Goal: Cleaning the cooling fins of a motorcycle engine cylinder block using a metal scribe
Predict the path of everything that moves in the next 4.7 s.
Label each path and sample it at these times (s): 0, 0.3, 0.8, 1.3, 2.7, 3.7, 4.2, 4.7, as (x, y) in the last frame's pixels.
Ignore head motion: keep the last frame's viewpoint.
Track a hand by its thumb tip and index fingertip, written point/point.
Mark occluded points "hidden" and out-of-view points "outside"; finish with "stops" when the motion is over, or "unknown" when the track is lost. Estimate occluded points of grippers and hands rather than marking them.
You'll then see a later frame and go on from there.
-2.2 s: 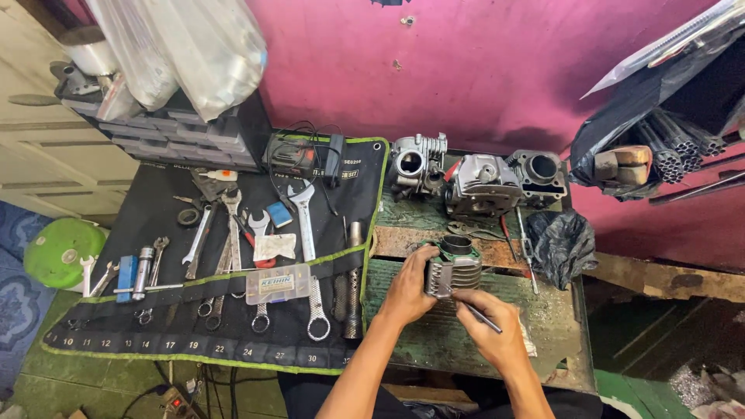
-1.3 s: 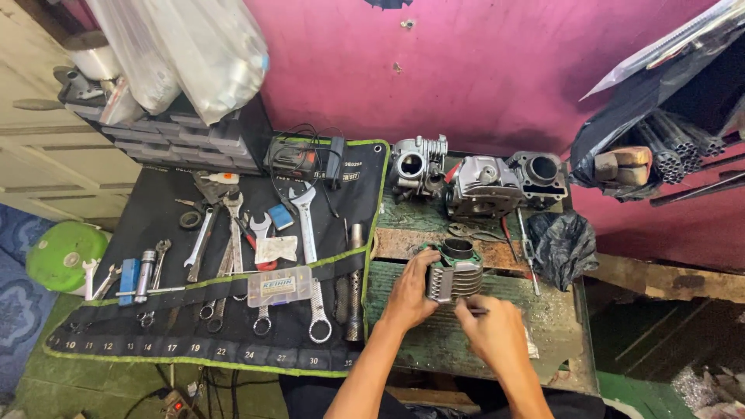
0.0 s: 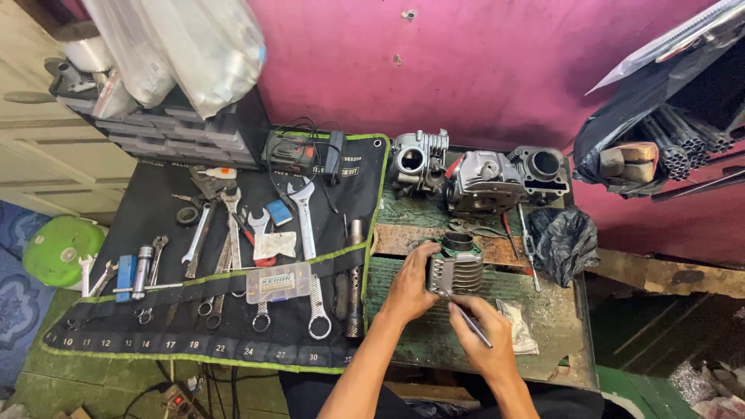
thin metal scribe: (469, 322) (476, 314) (473, 319) (464, 313) (467, 305) (474, 312) (463, 310) (476, 294)
right hand: (451, 311)/(450, 301) (454, 303)/(453, 297) (455, 307)/(453, 298) (447, 300)/(452, 305) (446, 285)/(463, 309) (455, 302)/(452, 292) (447, 300)/(447, 292) (457, 276)/(462, 301)

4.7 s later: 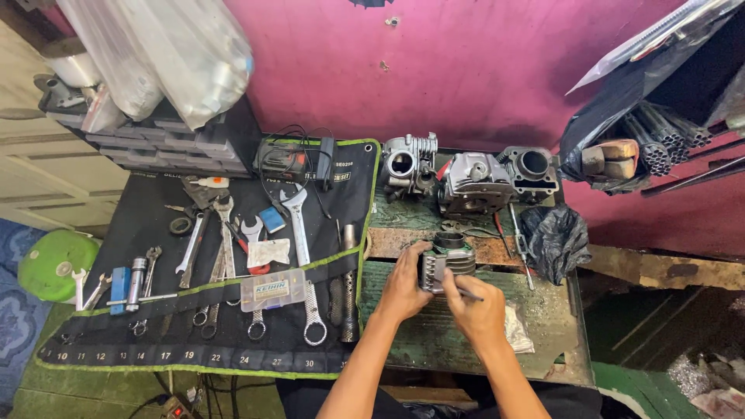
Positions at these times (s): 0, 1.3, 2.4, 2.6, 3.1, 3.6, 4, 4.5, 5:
finned engine cylinder block: (447, 262) (448, 262) (448, 261) (449, 261) (448, 263) (448, 261) (449, 260) (428, 256) (426, 257)
thin metal scribe: (467, 293) (483, 291) (452, 322) (452, 316) (468, 291) (512, 295) (493, 304) (486, 307) (472, 297)
left hand: (439, 286)/(428, 247) (438, 286)/(429, 246) (434, 289)/(429, 246) (437, 289)/(430, 248) (440, 284)/(431, 249) (437, 292)/(428, 244) (428, 289)/(427, 240) (425, 285)/(407, 244) (424, 285)/(405, 248)
right hand: (447, 275)/(453, 300) (457, 274)/(451, 293) (458, 319)/(432, 288) (447, 309)/(433, 287) (445, 282)/(445, 285) (503, 281)/(490, 280) (483, 297)/(478, 291) (480, 306)/(475, 301) (458, 294)/(452, 292)

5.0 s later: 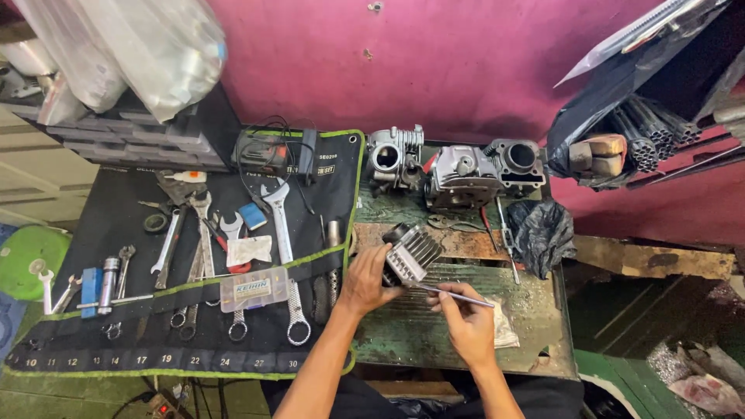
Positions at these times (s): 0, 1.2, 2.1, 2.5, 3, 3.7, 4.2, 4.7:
thin metal scribe: (456, 297) (447, 311) (444, 317) (430, 329) (458, 318) (448, 323) (473, 314) (479, 307)
left hand: (408, 283)/(389, 246) (405, 293)/(398, 257) (408, 294)/(400, 259) (406, 288)/(390, 249) (405, 288)/(392, 252) (406, 287)/(392, 250) (418, 263)/(381, 229) (436, 276)/(380, 222)
right hand: (442, 293)/(437, 291) (428, 305)/(430, 309) (428, 312)/(433, 317) (421, 320)/(416, 314) (437, 312)/(435, 308) (434, 314)/(431, 306) (459, 308)/(455, 299) (464, 299)/(462, 289)

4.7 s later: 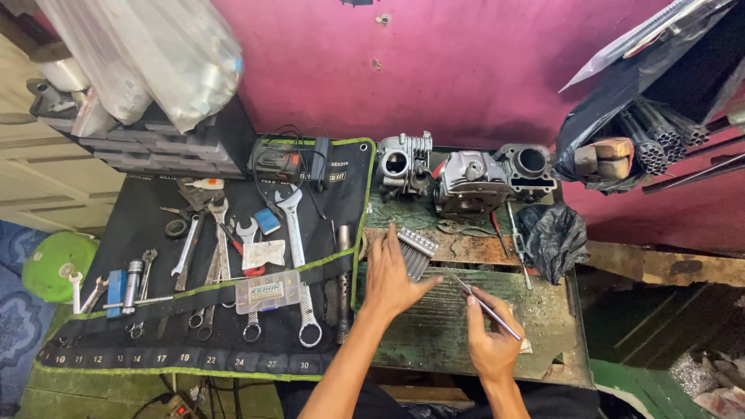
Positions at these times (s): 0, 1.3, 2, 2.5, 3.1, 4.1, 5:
finned engine cylinder block: (414, 253) (406, 281) (409, 282) (420, 281) stops
thin metal scribe: (488, 310) (452, 325) (462, 326) (469, 320) (461, 330) (448, 319) (434, 304)
left hand: (445, 279)/(390, 225) (410, 330)/(380, 249) (410, 323)/(381, 251) (427, 320)/(405, 248) (421, 314)/(403, 245) stops
right hand: (473, 302)/(471, 292) (430, 311)/(423, 306) (446, 318)/(440, 318) (455, 314)/(448, 305) (445, 320)/(439, 320) (435, 315)/(430, 305) (423, 306)/(421, 290)

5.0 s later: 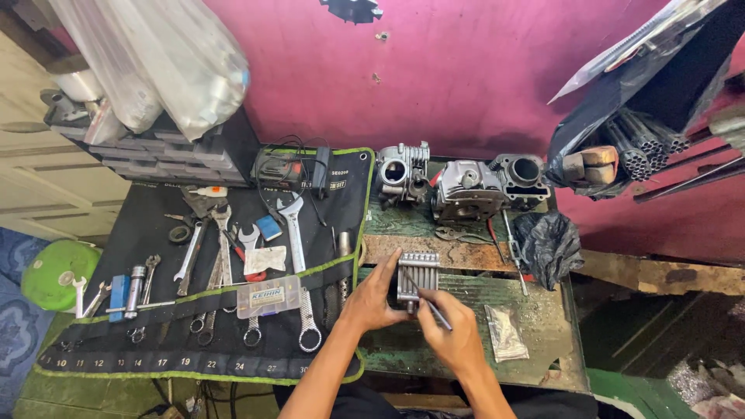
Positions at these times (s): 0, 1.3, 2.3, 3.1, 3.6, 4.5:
thin metal scribe: (432, 306) (424, 301) (409, 315) (403, 320) (412, 321) (419, 299)
left hand: (416, 315)/(399, 249) (413, 318)/(398, 250) (408, 311)/(400, 252) (397, 309)/(401, 253) (410, 313)/(401, 252) (409, 313)/(400, 250)
right hand: (421, 308)/(419, 292) (415, 298)/(409, 282) (409, 315)/(402, 295) (406, 324)/(396, 297) (413, 317)/(401, 290) (412, 295)/(408, 279)

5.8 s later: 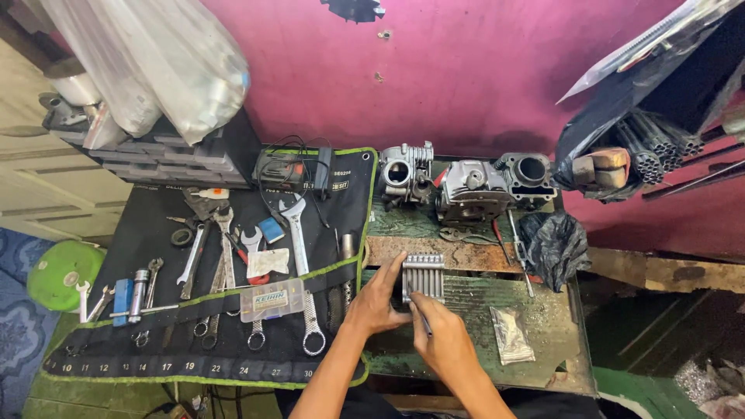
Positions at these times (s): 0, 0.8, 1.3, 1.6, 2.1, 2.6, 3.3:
thin metal scribe: (423, 320) (441, 317) (441, 299) (428, 297) (418, 328) stops
right hand: (413, 313)/(411, 296) (424, 301)/(422, 299) (424, 288)/(431, 311) (414, 287)/(414, 293) (417, 319)/(407, 296) (410, 318)/(409, 307) (413, 315)/(407, 305)

